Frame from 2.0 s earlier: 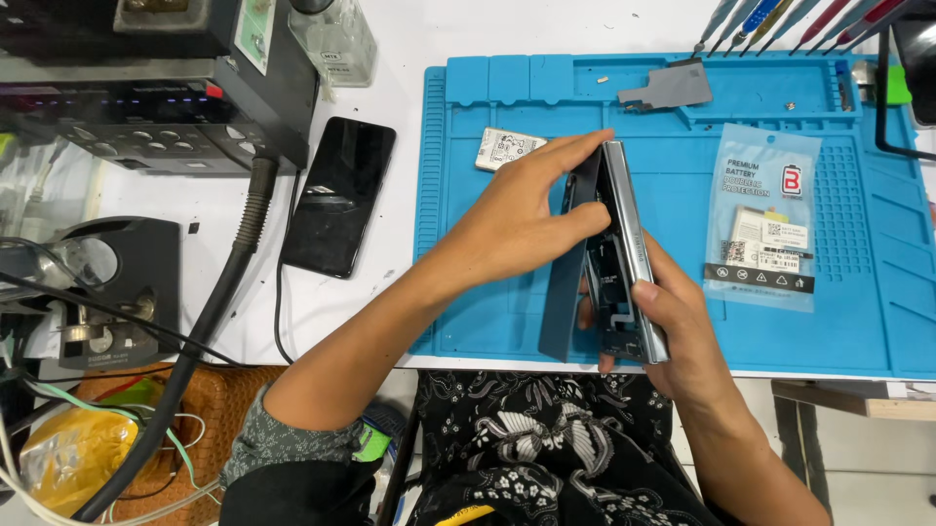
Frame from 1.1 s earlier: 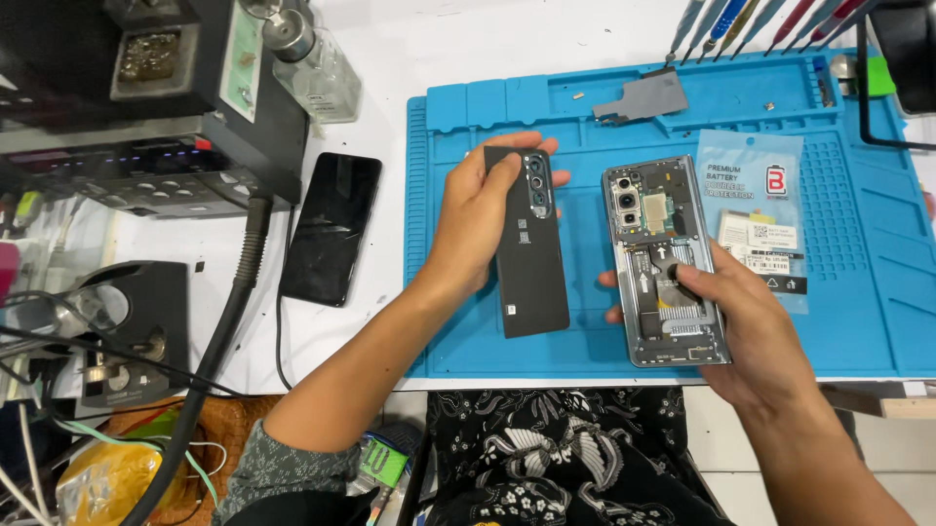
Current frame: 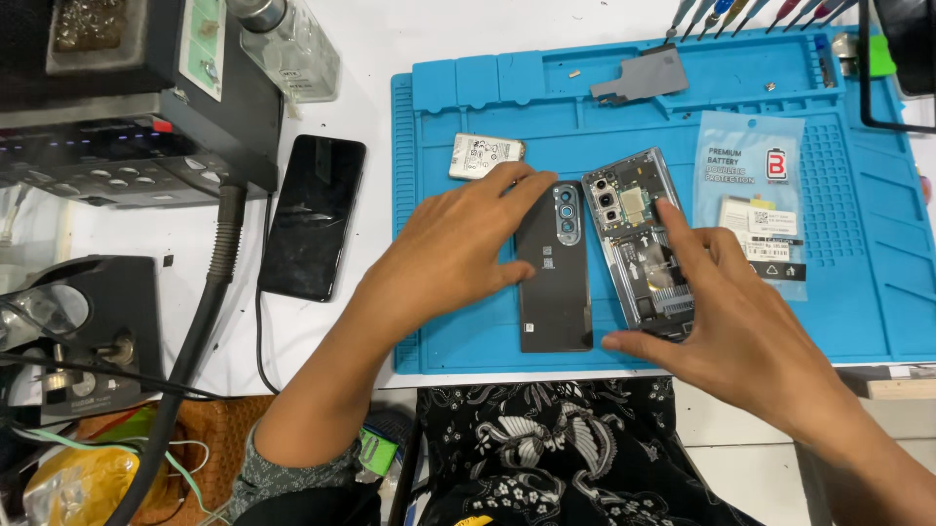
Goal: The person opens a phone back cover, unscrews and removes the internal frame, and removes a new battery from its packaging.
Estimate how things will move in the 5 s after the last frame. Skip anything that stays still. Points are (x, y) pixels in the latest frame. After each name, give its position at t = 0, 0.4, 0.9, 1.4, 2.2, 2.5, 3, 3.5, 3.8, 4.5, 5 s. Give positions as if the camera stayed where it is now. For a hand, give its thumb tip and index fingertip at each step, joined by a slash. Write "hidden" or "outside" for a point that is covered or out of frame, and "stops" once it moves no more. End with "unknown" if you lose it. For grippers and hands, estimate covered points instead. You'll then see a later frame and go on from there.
silver precision screwdriver: (682, 13) (682, 13) (682, 13) (682, 13) (682, 26) (682, 31) (803, 182) (763, 204) (754, 198) (745, 195) (743, 202)
left hand: (530, 274)/(553, 174) (506, 285)/(553, 180) (529, 299)/(561, 179) (560, 263)/(557, 155) (547, 200)/(527, 146) (547, 205)/(532, 152) (562, 224)/(553, 177) (613, 276)/(591, 173) (617, 284)/(601, 178) (604, 287)/(591, 177) (598, 291)/(588, 179)
right hand: (611, 343)/(663, 192) (615, 357)/(640, 226) (622, 359)/(659, 215) (749, 142)/(737, 111) (702, 9)/(686, 31) outside/(702, 23) (737, 206)/(848, 79) (729, 217)/(773, 165) (718, 208)/(762, 159) (712, 208)/(754, 157) (701, 213)/(729, 205)

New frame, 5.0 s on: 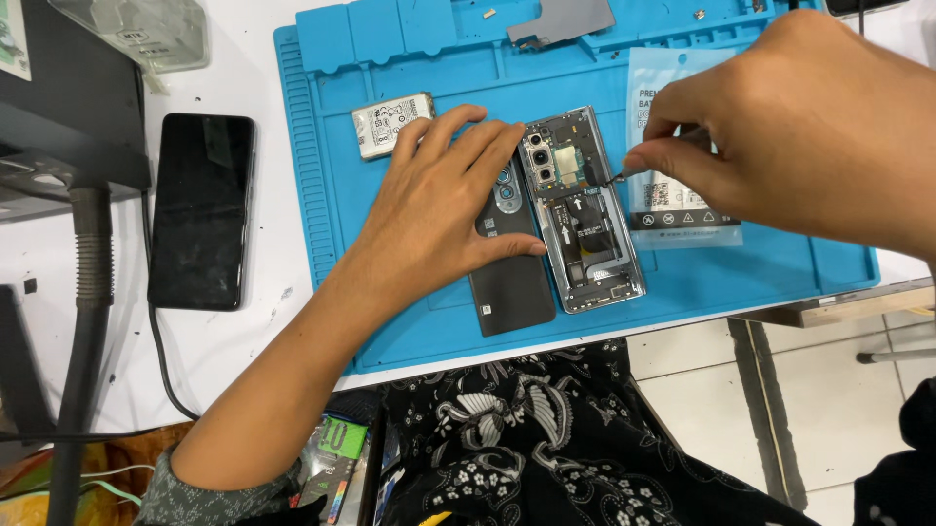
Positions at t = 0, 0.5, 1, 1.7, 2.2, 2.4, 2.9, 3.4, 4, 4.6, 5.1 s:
silver precision screwdriver: (687, 140) (704, 137) (687, 143) (700, 141) (656, 164) (684, 147) (679, 147) (661, 162) (675, 158) (678, 170) (688, 146)
left hand: (544, 253)/(521, 128) (547, 253)/(523, 129) (524, 238)/(503, 115) (523, 231)/(500, 120) (462, 176)/(482, 108) (425, 166)/(475, 110) (439, 163)/(474, 109) (440, 164)/(470, 111) (446, 160)/(474, 111) (544, 222)/(534, 189) (525, 206)/(496, 219)
right hand: (644, 156)/(672, 145) (653, 161)/(668, 148) (670, 159)/(662, 143) (662, 166)/(668, 157) (671, 149)/(662, 149) (670, 158)/(664, 143) (686, 159)/(660, 143) (692, 155)/(662, 148) (695, 155)/(665, 148) (683, 176)/(651, 165) (696, 144)/(678, 129)

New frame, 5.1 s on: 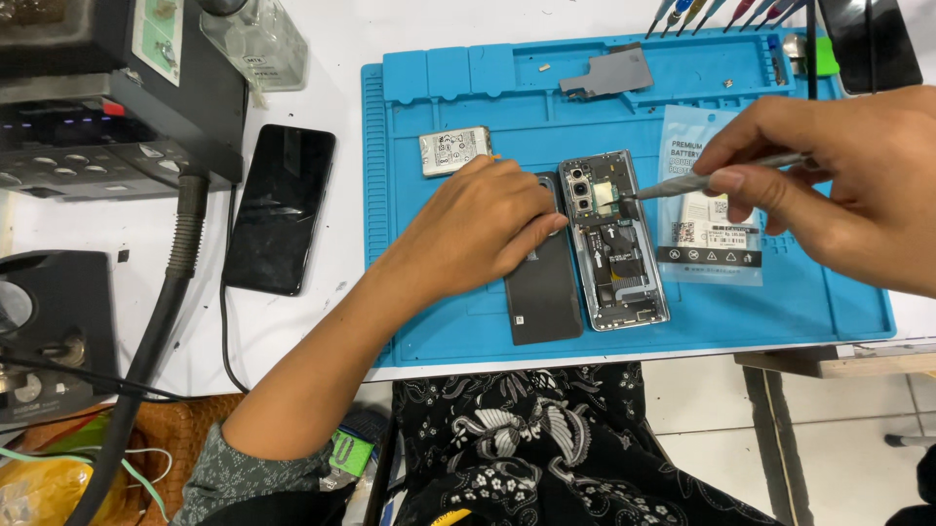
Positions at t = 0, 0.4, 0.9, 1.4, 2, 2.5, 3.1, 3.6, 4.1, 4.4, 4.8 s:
silver precision screwdriver: (709, 178) (687, 193) (673, 193) (627, 202) (626, 197) (653, 187) (648, 188) (648, 188) (639, 196) (658, 184) (658, 186)
left hand: (562, 224)/(534, 235) (539, 243)/(523, 241) (532, 206)/(520, 207) (526, 193)/(516, 188) (524, 191)/(514, 189) (523, 187)/(512, 189) (524, 186)/(511, 188) (525, 184)/(511, 188) (522, 186)/(510, 189) (523, 187)/(512, 189) (565, 230)/(561, 213)
right hand: (716, 181)/(701, 169) (699, 203)/(694, 193) (679, 203)/(673, 191) (637, 196)/(648, 187) (641, 196)/(640, 194) (640, 211)/(632, 191) (646, 214)/(632, 186) (653, 204)/(635, 184) (662, 199)/(646, 191) (665, 194)/(649, 183) (658, 194)/(638, 179)

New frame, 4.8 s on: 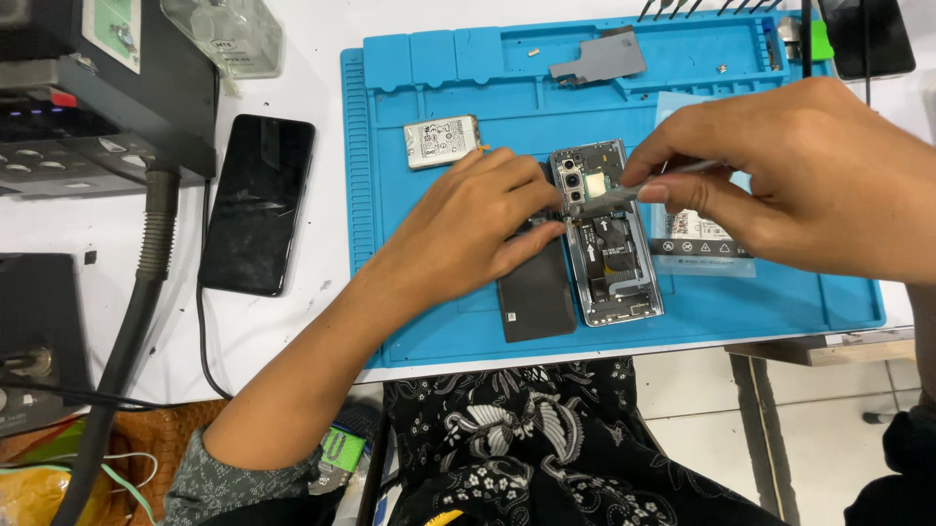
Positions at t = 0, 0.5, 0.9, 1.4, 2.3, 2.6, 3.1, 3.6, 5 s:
silver precision screwdriver: (655, 183) (644, 182) (642, 185) (593, 213) (609, 205) (609, 208) (602, 207) (621, 199) (669, 170)
left hand: (559, 228)/(554, 210) (538, 227)/(539, 224) (525, 190)/(528, 181) (528, 188)/(527, 182) (527, 187)/(525, 180) (528, 188)/(529, 182) (528, 187)/(529, 179) (525, 186)/(523, 180) (553, 224)/(526, 231)
right hand: (656, 192)/(635, 176) (649, 197)/(633, 185) (642, 201)/(628, 187) (632, 207)/(615, 218) (621, 215)/(611, 192) (656, 204)/(627, 209) (624, 218)/(649, 209) (641, 208)/(618, 188) (680, 170)/(666, 158)

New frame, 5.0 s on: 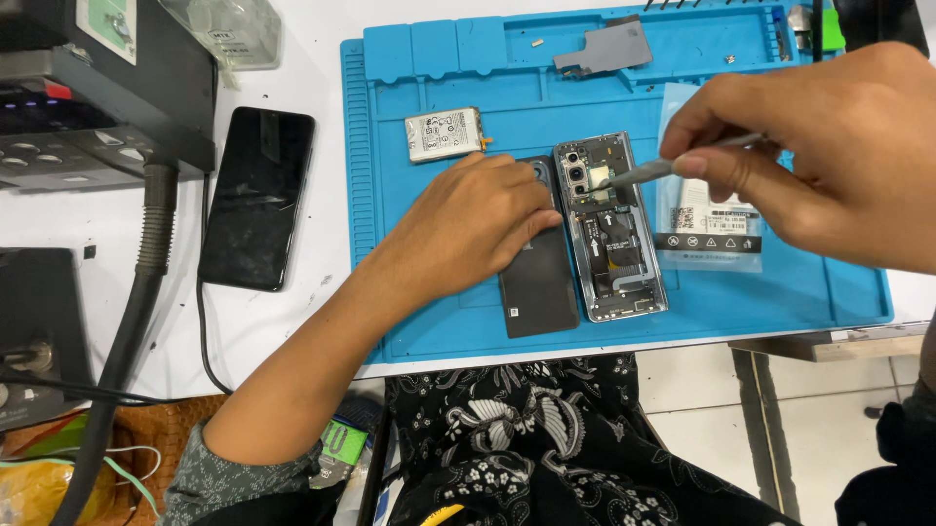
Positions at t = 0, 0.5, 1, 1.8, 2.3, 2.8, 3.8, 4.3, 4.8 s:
silver precision screwdriver: (676, 164) (690, 149) (692, 146) (689, 137) (672, 150) (678, 144) (686, 140) (689, 143) (680, 151)
left hand: (557, 219)/(530, 226) (534, 241)/(525, 236) (532, 188)/(520, 194) (521, 188)/(523, 188) (521, 187)/(520, 189) (522, 185)/(515, 190) stops
right hand: (687, 164)/(673, 151) (707, 146)/(695, 134) (705, 143)/(699, 136) (667, 153)/(676, 142) (674, 138)/(677, 137) (685, 144)/(657, 127) (694, 147)/(661, 131) (702, 149)/(664, 131) (692, 157)/(673, 132)

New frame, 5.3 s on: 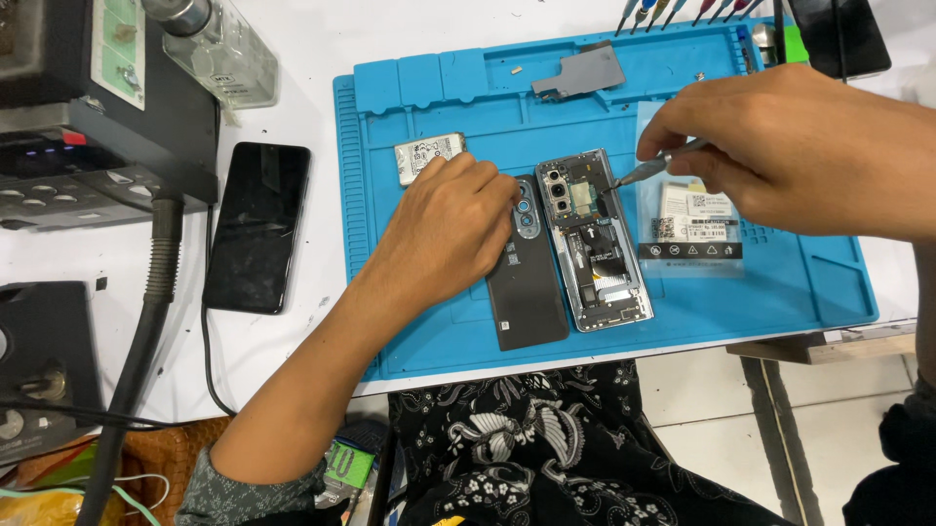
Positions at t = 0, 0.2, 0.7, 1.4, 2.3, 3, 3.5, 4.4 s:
silver precision screwdriver: (665, 159) (655, 167) (672, 158) (654, 146) (640, 139) (607, 137) (624, 115) (621, 125)
left hand: (502, 204)/(502, 206) (501, 204)/(502, 206) (514, 206)/(508, 204) (526, 233)/(517, 237) (516, 209)/(501, 220) stops
right hand: (681, 164)/(655, 153) (666, 171)/(656, 154) (685, 159)/(663, 152) (663, 149)/(650, 141) (640, 147)/(630, 135) (599, 140)/(626, 141) (611, 136)/(605, 129) (622, 136)/(605, 128)

